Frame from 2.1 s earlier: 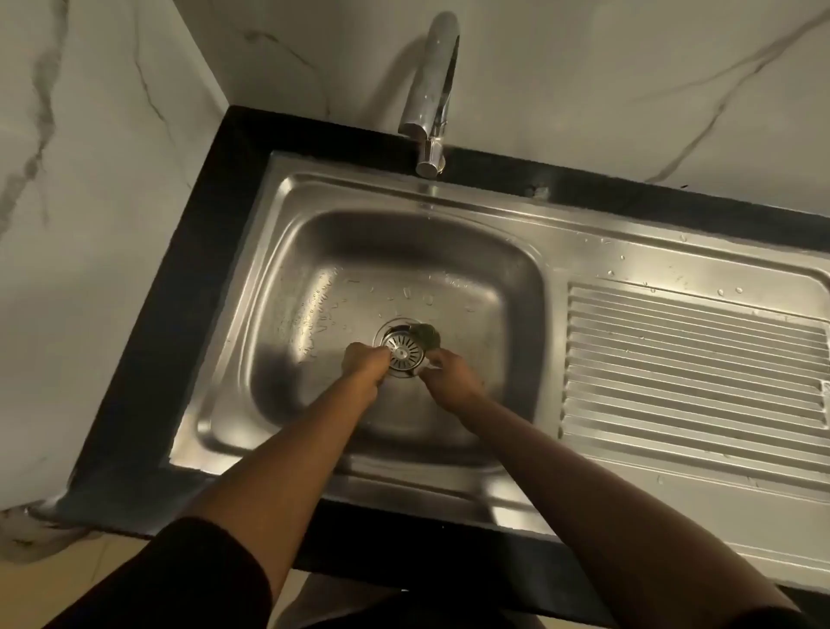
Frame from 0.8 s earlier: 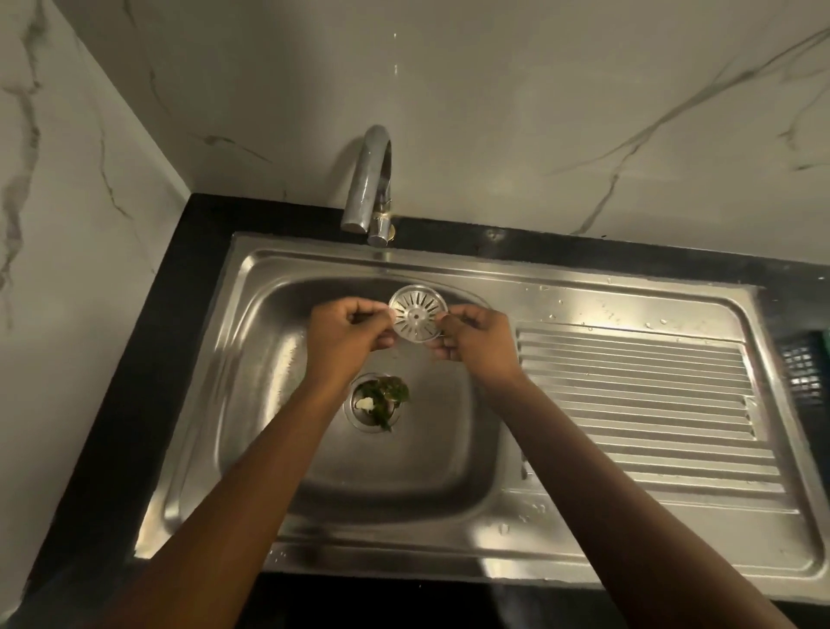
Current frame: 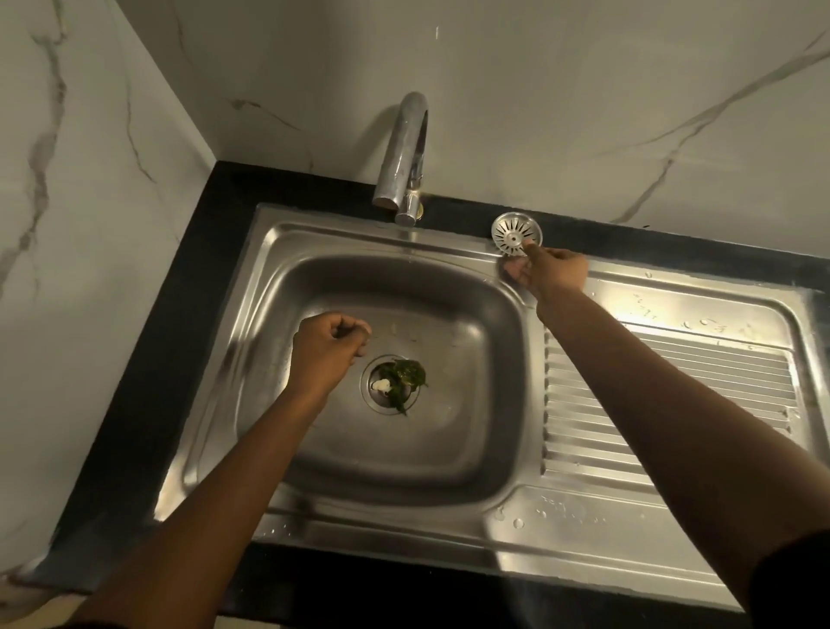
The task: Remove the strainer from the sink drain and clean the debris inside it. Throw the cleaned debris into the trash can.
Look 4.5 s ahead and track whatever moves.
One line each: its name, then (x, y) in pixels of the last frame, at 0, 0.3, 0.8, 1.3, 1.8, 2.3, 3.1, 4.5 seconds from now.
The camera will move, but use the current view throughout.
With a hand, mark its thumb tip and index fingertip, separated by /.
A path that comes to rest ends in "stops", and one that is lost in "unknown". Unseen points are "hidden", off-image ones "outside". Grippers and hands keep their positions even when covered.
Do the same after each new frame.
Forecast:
green leaf scraps: (403, 381) (403, 381) (385, 379) (394, 383) (407, 366) (405, 385) outside (244, 591)
small white food scrap: (381, 385) (381, 385) (380, 381) (379, 378) (378, 375) (332, 411) outside (239, 598)
left hand: (363, 328)/(367, 329) (364, 354)/(364, 348) (372, 386)/(383, 378) (383, 390)/(383, 382) (378, 375)/(374, 371) (327, 415)/(324, 406) outside (234, 614)/(229, 603)
right hand: (523, 247)/(530, 254) (467, 310)/(459, 309) (396, 390)/(385, 369) (415, 394)/(404, 389) (423, 375)/(413, 366) (421, 393)/(414, 382) outside (242, 564)/(240, 562)

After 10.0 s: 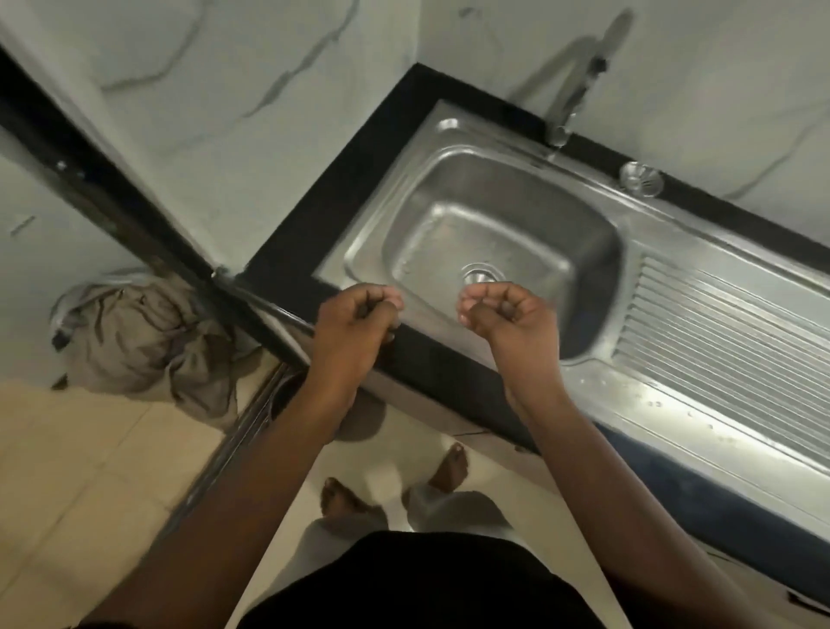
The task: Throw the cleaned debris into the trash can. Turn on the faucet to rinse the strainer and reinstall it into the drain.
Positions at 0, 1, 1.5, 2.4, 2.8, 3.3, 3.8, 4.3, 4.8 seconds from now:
round metal sink strainer: (641, 179) (641, 179) (641, 179) (638, 175) (536, 197) (509, 180) (532, 188) (531, 169) (543, 177)
chrome faucet handle: (558, 135) (558, 135) (563, 128) (563, 115) stops
left hand: (394, 304)/(401, 299) (556, 177)/(552, 170) (583, 110)/(564, 127) (514, 150)/(519, 145) (520, 186)/(517, 196) (488, 179)/(485, 175) (510, 176)/(513, 176) (517, 151)/(522, 145) (526, 145)/(528, 147)
right hand: (469, 306)/(468, 294) (616, 226)/(616, 217) (602, 208)/(600, 203) (637, 192)/(650, 190) (560, 183)/(560, 185) (540, 175)/(534, 173) (566, 180)/(558, 181) (565, 171)/(557, 168) (576, 173)/(571, 170)

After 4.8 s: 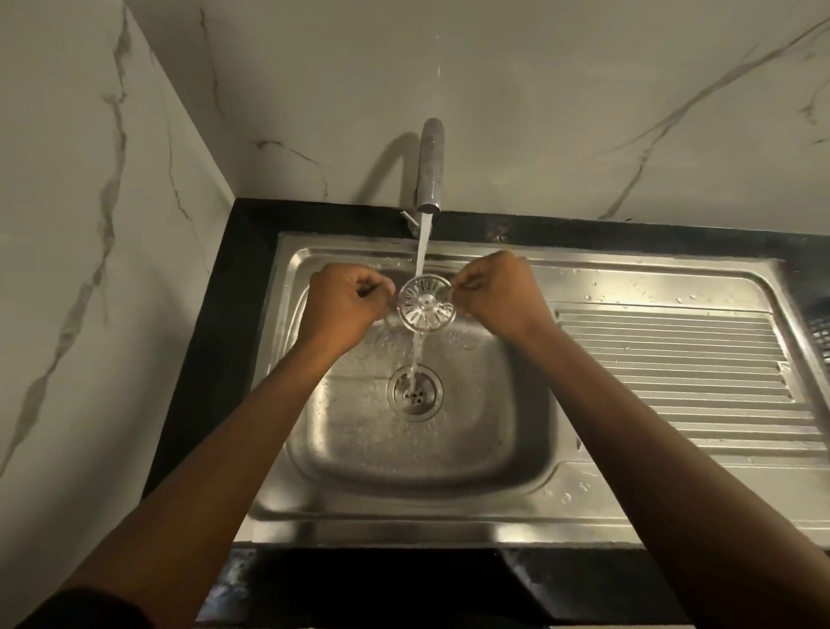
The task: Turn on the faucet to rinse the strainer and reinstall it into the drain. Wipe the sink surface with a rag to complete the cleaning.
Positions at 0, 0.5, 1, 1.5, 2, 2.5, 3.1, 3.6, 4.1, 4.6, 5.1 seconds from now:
round metal sink strainer: (427, 302) (450, 350) (431, 370) (417, 393) stops
left hand: (393, 287)/(396, 287) (393, 247)/(397, 216) (379, 279)/(393, 245) (382, 377)/(386, 372) (377, 391)/(383, 388) (381, 391)/(387, 388) (445, 399)/(439, 374) (694, 452)/(708, 455) (822, 453)/outside outside outside
right hand: (459, 292)/(453, 293) (482, 354)/(481, 352) (459, 370)/(461, 369) (442, 393)/(439, 395) (442, 392)/(434, 392) (447, 398)/(438, 396) (489, 424)/(477, 400) (775, 501)/(757, 480) outside outside outside

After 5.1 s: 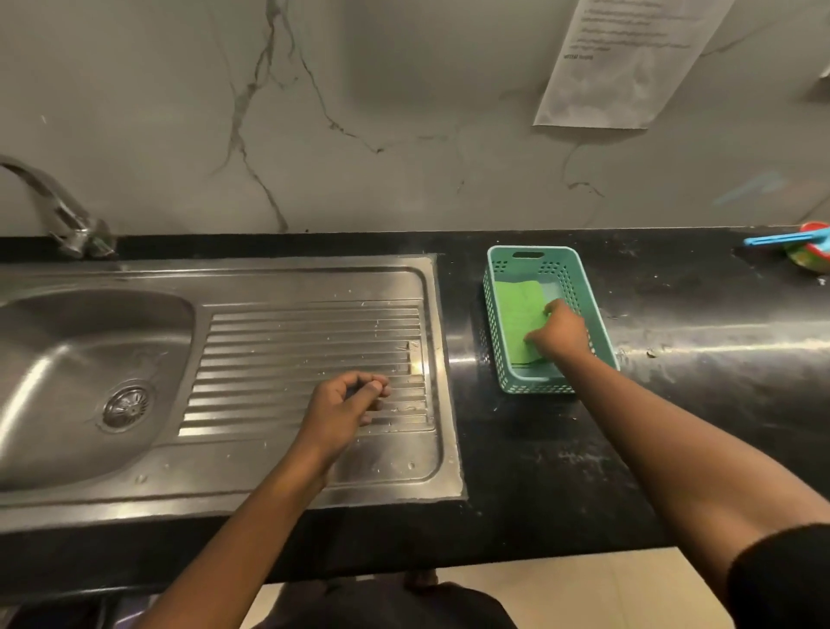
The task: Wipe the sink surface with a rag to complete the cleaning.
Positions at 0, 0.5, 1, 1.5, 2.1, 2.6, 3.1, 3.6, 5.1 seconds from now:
green cleaning rag: (521, 319) (474, 270) (407, 252) (424, 291) (429, 441) (429, 362) (369, 425) (274, 441) (235, 467)
left hand: (375, 383)/(388, 380) (345, 380)/(358, 375) (318, 377)/(330, 371) (314, 372)/(327, 368) (318, 384)/(331, 380) (283, 379)/(296, 376) (245, 372)/(259, 370) (224, 381)/(238, 379) (135, 386)/(151, 386)
right hand: (534, 341)/(546, 321) (467, 241)/(473, 231) (427, 272)/(410, 234) (420, 325)/(421, 295) (414, 480)/(420, 436) (440, 386)/(437, 358) (339, 454)/(358, 403) (258, 478)/(256, 438) (237, 510)/(232, 471)

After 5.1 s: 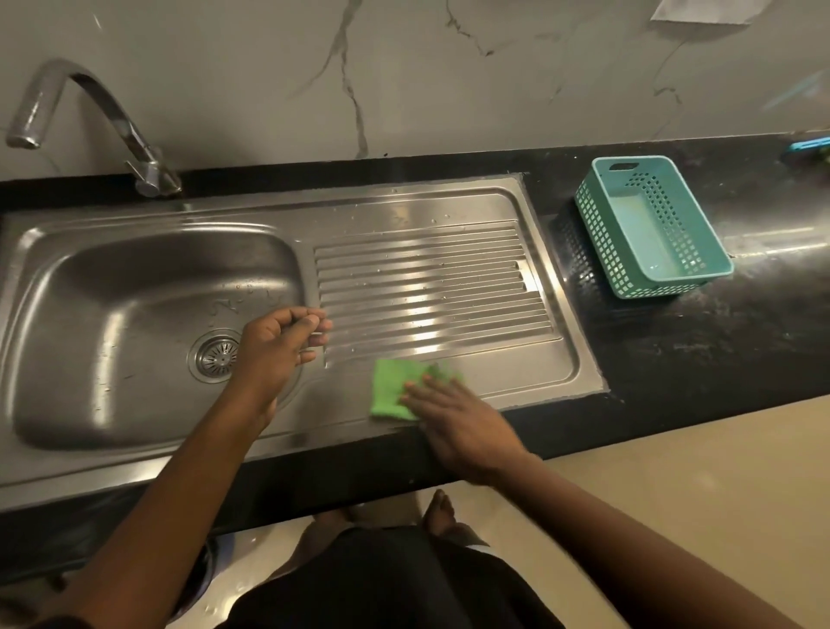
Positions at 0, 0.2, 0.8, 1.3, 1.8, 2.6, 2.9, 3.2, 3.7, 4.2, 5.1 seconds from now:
green cleaning rag: (409, 386) (559, 347) (466, 362) (417, 329) (428, 334) (498, 330) (394, 345) (335, 354) (500, 302) (428, 310) (503, 271)
left hand: (310, 317)/(323, 316) (305, 324)/(317, 323) (303, 320)/(316, 319) (280, 301)/(294, 299) (276, 304)/(290, 303) (278, 301)/(291, 299) (286, 301)/(299, 299) (302, 288)/(314, 288) (305, 289)/(319, 285) (288, 285)/(302, 283) (280, 286)/(292, 283)
right hand: (423, 422)/(403, 391) (561, 380)/(555, 347) (443, 380)/(449, 350) (411, 361)/(408, 328) (405, 363)/(418, 326) (482, 348)/(492, 324) (374, 377)/(381, 338) (332, 369)/(326, 360) (516, 315)/(521, 272) (405, 316)/(429, 295) (528, 303)/(521, 294)

